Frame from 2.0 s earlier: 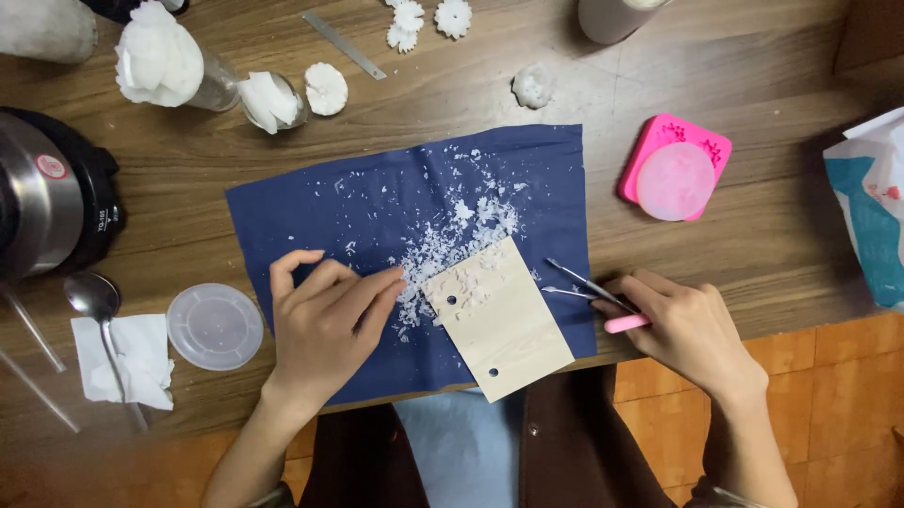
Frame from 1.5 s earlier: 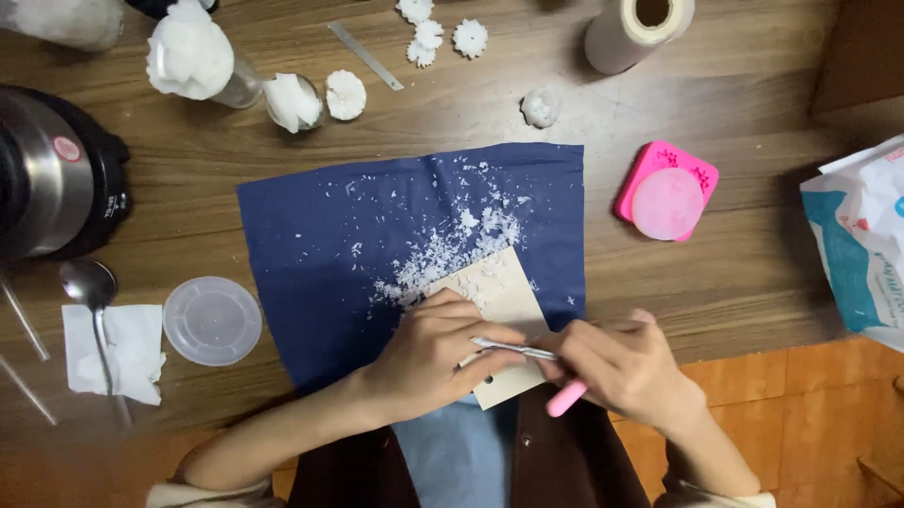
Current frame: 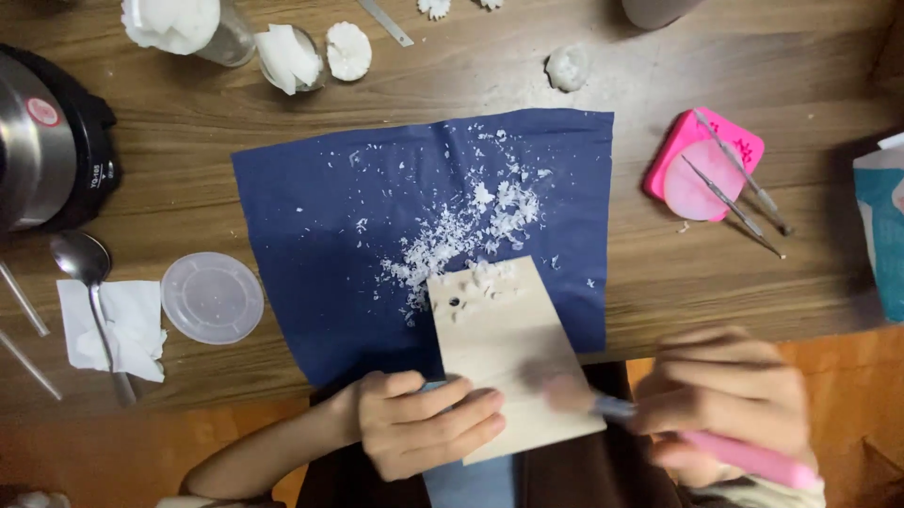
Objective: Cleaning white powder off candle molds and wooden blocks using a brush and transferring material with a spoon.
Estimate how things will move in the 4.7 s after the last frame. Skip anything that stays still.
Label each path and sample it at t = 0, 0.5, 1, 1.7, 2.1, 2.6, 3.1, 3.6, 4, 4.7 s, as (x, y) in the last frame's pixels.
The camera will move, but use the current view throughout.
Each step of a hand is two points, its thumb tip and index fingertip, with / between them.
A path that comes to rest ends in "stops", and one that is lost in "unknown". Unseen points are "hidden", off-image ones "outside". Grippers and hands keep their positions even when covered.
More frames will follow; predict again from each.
light wooden board with two holes: (511, 353) (500, 398) (502, 420) (490, 416) (477, 406) (434, 387) (337, 321) (319, 282) (306, 270) (89, 317)
pink-handled brush: (678, 435) (591, 349) (509, 371) (492, 310) (535, 323) (602, 276) (555, 329) (551, 326) (501, 338) (507, 388)
left hand: (487, 425)/(501, 415) (448, 475)/(479, 458) (450, 480)/(478, 464) (459, 486)/(481, 471) (428, 465)/(453, 473) (365, 446)/(392, 465) (233, 365)/(247, 341) (220, 312)/(228, 255) (210, 307)/(211, 270) (48, 405)/(39, 371)
right hand: (660, 460)/(636, 426) (551, 353)/(559, 353) (475, 384)/(479, 382) (458, 309)/(462, 324) (495, 317)/(510, 339) (560, 260)/(554, 285) (524, 313)/(540, 327) (545, 298)/(525, 323) (499, 340)/(496, 338) (495, 385)/(509, 393)

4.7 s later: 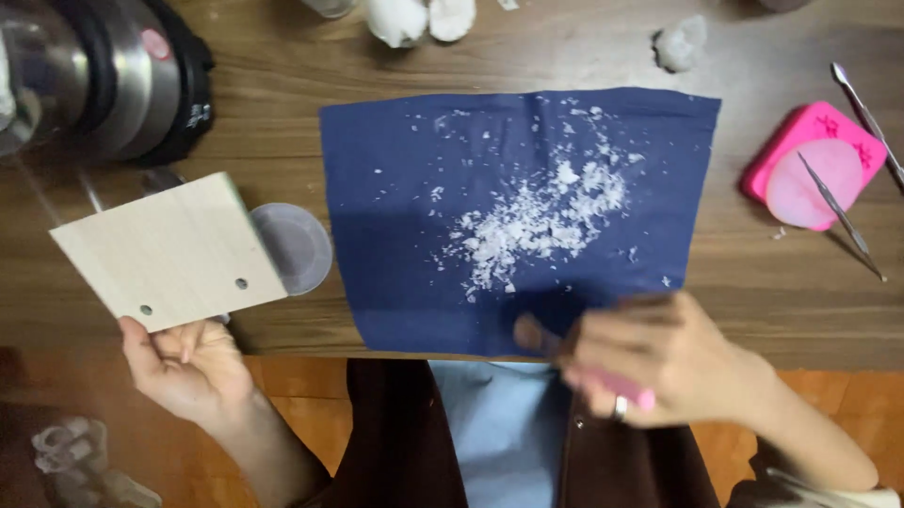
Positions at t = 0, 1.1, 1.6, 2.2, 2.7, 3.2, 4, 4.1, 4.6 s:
light wooden board with two holes: (172, 251) (226, 254) (232, 247) stops
pink-handled brush: (586, 370) (463, 338) (430, 314) (412, 315) (349, 283) (330, 180) (444, 98) (463, 111) (528, 84)
left hand: (132, 328)/(125, 296) (229, 334)/(201, 306) (235, 348)/(196, 342) (260, 308)/(270, 296) (310, 310)/(299, 290) (328, 307)/(311, 288) (320, 300)/(314, 288) (319, 300)/(313, 288) (325, 297)/(321, 287)
right hand: (575, 364)/(586, 375) (442, 339)/(434, 324) (419, 312)/(415, 314) (392, 352)/(431, 322) (323, 316)/(357, 293) (308, 200)/(335, 191) (408, 103)/(437, 106) (430, 112)/(471, 118) (490, 79)/(509, 89)

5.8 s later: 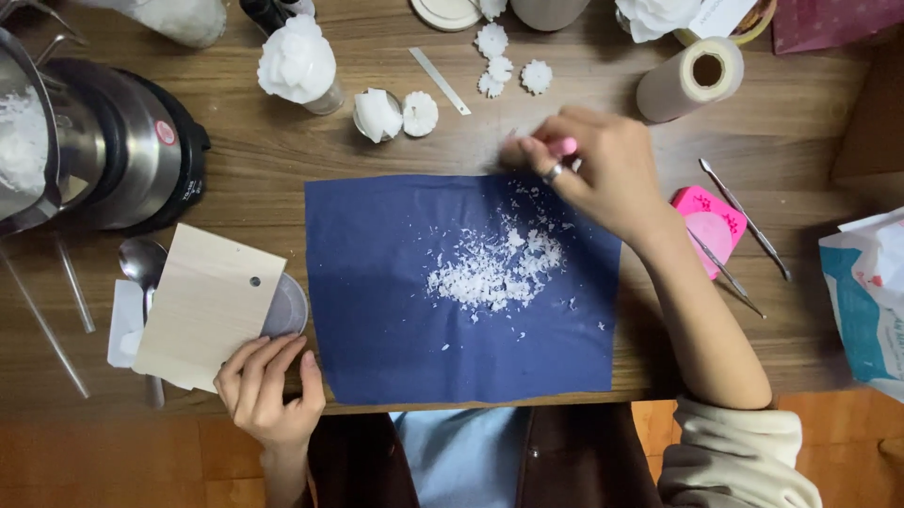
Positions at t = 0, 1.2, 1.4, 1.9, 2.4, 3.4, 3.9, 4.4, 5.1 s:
pink-handled brush: (544, 148) (602, 226) (577, 246) (612, 249) (664, 214) (678, 132) (653, 152) (606, 182) (569, 211)
rounded white wax lump: (590, 142) (590, 142) (590, 142) (590, 142) (590, 142) (596, 145) (542, 108) (564, 89) (556, 96)
left hand: (301, 347)/(302, 341) (310, 343)/(313, 339) (313, 342)/(313, 339) (314, 341)/(316, 337) (313, 342)/(314, 338) (586, 185)/(595, 132) (553, 130)/(537, 93) (562, 112)/(555, 76) (469, 211)/(474, 188)
right hand: (527, 139)/(540, 155) (599, 200)/(607, 241) (556, 234)/(591, 267) (593, 239)/(600, 247) (688, 238)/(660, 229) (687, 130)/(678, 114) (658, 162)/(644, 150) (609, 190)/(599, 185) (560, 226)/(564, 217)

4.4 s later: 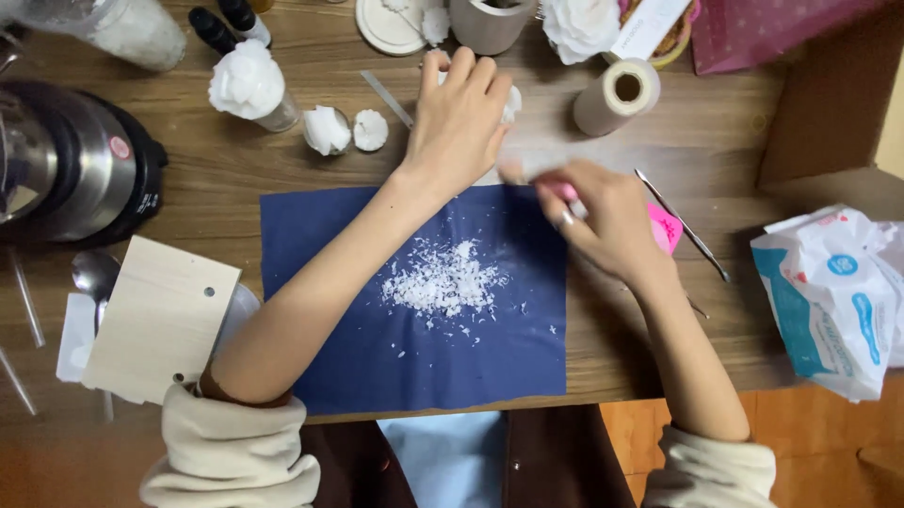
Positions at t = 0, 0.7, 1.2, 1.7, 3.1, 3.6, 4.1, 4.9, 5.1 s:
pink-handled brush: (542, 183) (510, 211) (520, 207) (507, 256) (516, 308) (461, 323) (404, 385) (423, 367) (430, 320)
left hand: (506, 124)/(496, 90) (417, 213)/(421, 191) (462, 273)/(451, 222) (354, 257)/(360, 247) (325, 246)/(336, 243) (339, 247)/(349, 246) (345, 248)/(353, 247) (350, 256)/(361, 253) (352, 255)/(362, 254)
right hand: (546, 190)/(538, 187) (500, 224)/(506, 217) (518, 222)/(516, 213) (496, 265)/(514, 268) (493, 305)/(522, 315) (435, 333)/(465, 331) (372, 400)/(404, 379) (392, 376)/(429, 374) (409, 324)/(429, 333)

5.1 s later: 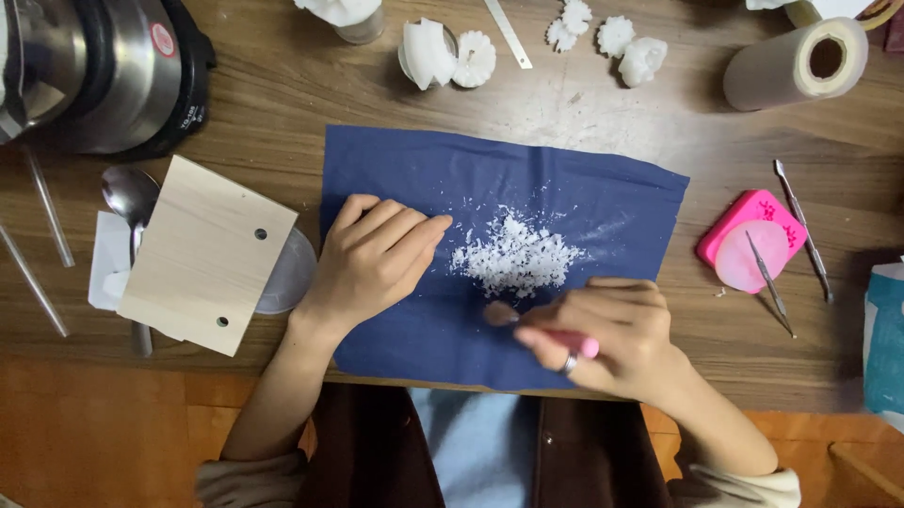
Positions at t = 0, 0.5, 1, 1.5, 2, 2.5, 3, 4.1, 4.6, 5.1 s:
pink-handled brush: (542, 330) (519, 272) (539, 232) (479, 214) (491, 204) (503, 218) (481, 295) (688, 256) (621, 278) (669, 284)
steel melting pot with black handle: (25, 59) (25, 59) (25, 59) (25, 59) (25, 59) (25, 59) (25, 59) (43, 140) (376, 208) (388, 213)
left hand: (438, 223)/(451, 224) (397, 209)/(433, 204) (396, 210)/(416, 186) (398, 208)/(420, 187) (393, 207)/(419, 186) (391, 210)/(414, 189) (390, 215)/(412, 205) outside (313, 274)/(274, 231) (352, 299)/(292, 251)
right hand: (519, 334)/(535, 342) (486, 271)/(500, 276) (517, 241)/(521, 230) (455, 226)/(463, 217) (478, 218)/(495, 222) (478, 223)/(507, 225) (456, 325)/(481, 311) (684, 259)/(679, 263) (621, 296)/(603, 276) (659, 297)/(655, 287)

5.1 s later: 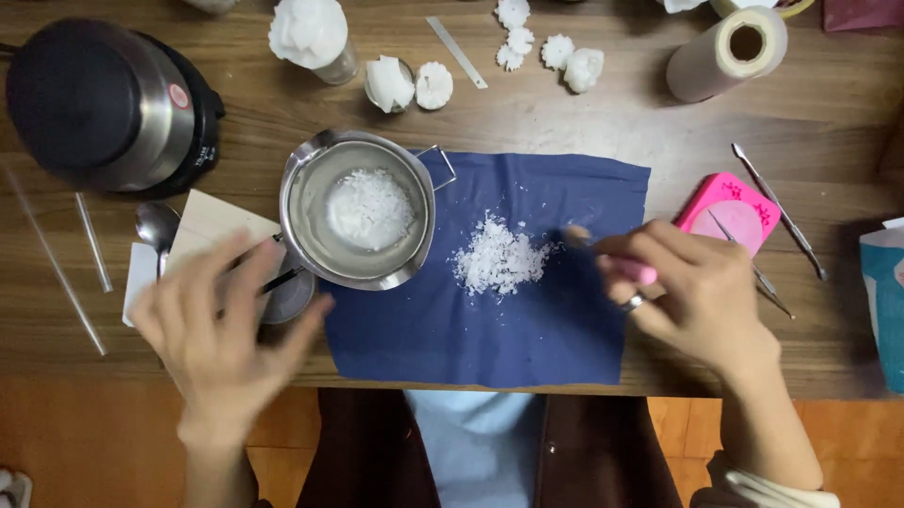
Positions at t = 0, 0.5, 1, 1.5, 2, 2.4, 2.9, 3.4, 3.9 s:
pink-handled brush: (613, 257) (563, 277) (634, 275) (642, 286) (608, 309) (588, 299) (591, 299) (611, 251) (610, 262)
metal spoon: (160, 243) (160, 243) (160, 243) (160, 243) (160, 243) (160, 243) (160, 243) (24, 366) (396, 337)
left hand: (327, 290)/(271, 249) (498, 326)/(508, 260) (502, 216)/(510, 150) (685, 249)/outside (316, 289)/(349, 261) (350, 399)/(322, 390) (162, 348)/(150, 349) (110, 466)/(112, 470) (350, 400)/(335, 401)
right hand: (603, 269)/(603, 262) (553, 283)/(563, 284) (630, 270)/(629, 282) (633, 281)/(634, 287) (598, 304)/(599, 308) (587, 290)/(598, 305) (589, 290)/(593, 298) (610, 243)/(603, 252) (608, 254)/(605, 263)

